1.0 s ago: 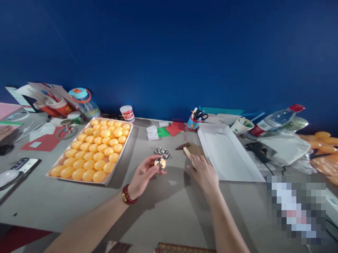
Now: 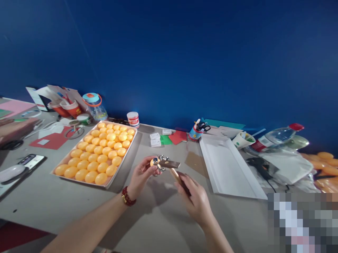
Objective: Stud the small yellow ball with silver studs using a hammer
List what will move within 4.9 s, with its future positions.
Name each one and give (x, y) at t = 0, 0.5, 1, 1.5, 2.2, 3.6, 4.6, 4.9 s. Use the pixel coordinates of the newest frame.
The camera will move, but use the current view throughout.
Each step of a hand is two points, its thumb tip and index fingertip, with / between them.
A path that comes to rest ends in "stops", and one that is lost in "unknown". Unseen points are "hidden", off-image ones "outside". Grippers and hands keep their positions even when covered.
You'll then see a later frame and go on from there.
small yellow ball with silver studs: (155, 162) (155, 164) (156, 164) (155, 164) (157, 165) (151, 169) stops
wooden-handled hammer: (183, 185) (182, 185) (185, 186) (183, 186) (186, 186) (183, 183) (177, 187) (177, 187)
left hand: (156, 166)/(157, 159) (157, 167)/(157, 160) (157, 168)/(157, 160) (157, 167)/(157, 160) (157, 168)/(159, 158) (149, 159)/(157, 167) (150, 158)/(153, 165) (151, 157)/(156, 166)

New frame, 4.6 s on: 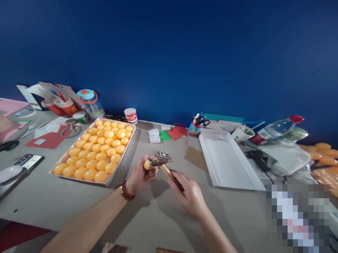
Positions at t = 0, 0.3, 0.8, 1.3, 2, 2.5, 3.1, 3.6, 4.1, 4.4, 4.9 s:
small yellow ball with silver studs: (148, 164) (148, 164) (148, 165) (153, 159) (153, 158) (154, 158) (154, 157) (154, 160) (153, 160) (153, 160) (158, 165)
wooden-handled hammer: (176, 182) (176, 182) (177, 181) (181, 179) (179, 181) (182, 180) (181, 180) (181, 180) (180, 180) (179, 181) (193, 173)
left hand: (149, 154)/(153, 161) (150, 154)/(155, 163) (150, 155)/(155, 162) (158, 165)/(156, 154) (157, 164)/(155, 153) (153, 162)/(155, 154) (150, 159)/(153, 151) (150, 158)/(155, 155) (150, 157)/(156, 157) (150, 156)/(156, 158) (159, 169)/(162, 162)
right hand: (173, 181)/(168, 176) (173, 181)/(168, 175) (173, 180)/(169, 175) (175, 177)/(172, 171) (174, 178)/(171, 172) (176, 177)/(173, 173) (176, 178)/(173, 172) (176, 178)/(172, 172) (175, 179)/(172, 172) (174, 178)/(171, 172) (189, 166)/(188, 158)

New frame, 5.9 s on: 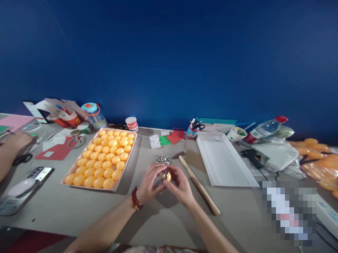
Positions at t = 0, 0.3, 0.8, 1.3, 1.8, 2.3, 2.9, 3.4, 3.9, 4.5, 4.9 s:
small yellow ball with silver studs: (166, 176) (167, 177) (166, 178) (166, 179) (166, 178) (165, 176) (166, 176) (166, 176) (165, 177) (166, 175) (152, 160)
left hand: (167, 183)/(167, 168) (167, 183)/(169, 172) (169, 186)/(169, 172) (169, 186)/(169, 171) (170, 191)/(168, 168) (168, 183)/(168, 171) (165, 182)/(168, 170) (167, 185)/(165, 165) (166, 186)/(168, 172) (166, 182)/(167, 170) (154, 164)/(152, 154)
right hand: (166, 181)/(167, 167) (168, 180)/(167, 167) (171, 178)/(166, 168) (171, 177)/(166, 170) (170, 180)/(166, 172) (171, 176)/(168, 174) (170, 173)/(166, 175) (169, 177)/(165, 176) (169, 177)/(164, 180) (168, 176)/(164, 179) (175, 168)/(173, 168)

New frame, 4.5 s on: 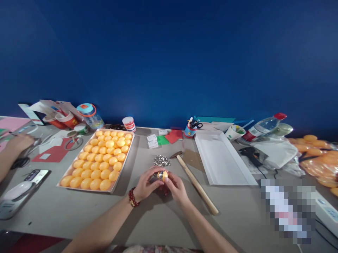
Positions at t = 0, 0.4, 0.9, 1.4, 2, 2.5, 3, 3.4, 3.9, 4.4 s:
small yellow ball with silver studs: (163, 176) (148, 160) (155, 167) (157, 170) (159, 173) stops
left hand: (163, 182)/(164, 171) (151, 164)/(149, 154) (155, 171)/(157, 163) (158, 175)/(159, 165) (160, 178)/(162, 167) (160, 178)/(162, 166) (161, 179)/(164, 169) stops
right hand: (165, 177)/(161, 179) (173, 168)/(171, 168) (167, 169)/(163, 168) (167, 171)/(165, 172) (168, 172)/(170, 175) (170, 174)/(171, 177) (166, 176)/(168, 179) stops

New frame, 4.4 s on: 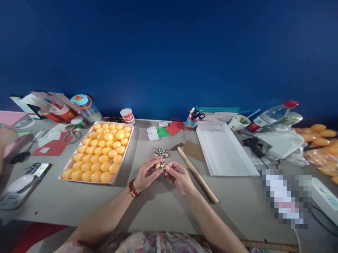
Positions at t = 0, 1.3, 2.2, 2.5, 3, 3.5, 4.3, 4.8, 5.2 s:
small yellow ball with silver studs: (160, 165) (160, 166) (160, 166) (160, 167) (160, 167) (160, 167) (159, 165) (153, 157) (151, 156)
wooden-handled hammer: (195, 172) (195, 172) (195, 172) (195, 172) (195, 172) (195, 172) (194, 170) (191, 165) (182, 170)
left hand: (161, 170)/(164, 162) (160, 169)/(164, 162) (161, 170)/(165, 163) (160, 171)/(164, 163) (160, 171)/(164, 163) (160, 171)/(164, 163) (158, 168)/(161, 159) (153, 161)/(155, 153) (151, 159)/(151, 151)
right hand: (167, 167)/(167, 170) (167, 167)/(167, 170) (167, 168)/(167, 171) (167, 168)/(167, 171) (167, 168)/(167, 171) (166, 168)/(167, 171) (182, 158)/(181, 156) (190, 161)/(187, 158) (177, 171)/(174, 168)

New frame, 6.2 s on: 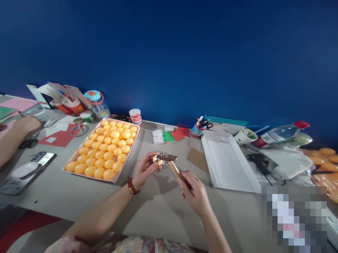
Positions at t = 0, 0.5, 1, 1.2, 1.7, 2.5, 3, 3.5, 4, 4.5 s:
small yellow ball with silver studs: (157, 160) (157, 159) (158, 160) (158, 160) (157, 165) (168, 179) (170, 177) (169, 176) (154, 160) (162, 163)
wooden-handled hammer: (185, 181) (184, 181) (186, 182) (184, 183) (194, 177) (198, 185) stops
left hand: (157, 163)/(159, 155) (157, 163)/(158, 155) (158, 164)/(159, 155) (158, 164)/(159, 155) (159, 164)/(159, 161) (166, 174)/(168, 166) (167, 175)/(172, 166) (167, 175)/(170, 165) (153, 157)/(156, 154) (160, 165)/(163, 157)
right hand: (180, 180)/(177, 176) (179, 181)/(176, 177) (181, 181)/(177, 178) (180, 182)/(177, 179) (189, 170)/(188, 164) (165, 188)/(169, 170) (168, 183)/(169, 168) (166, 182)/(168, 167) (176, 173)/(173, 169) (169, 167)/(167, 169)

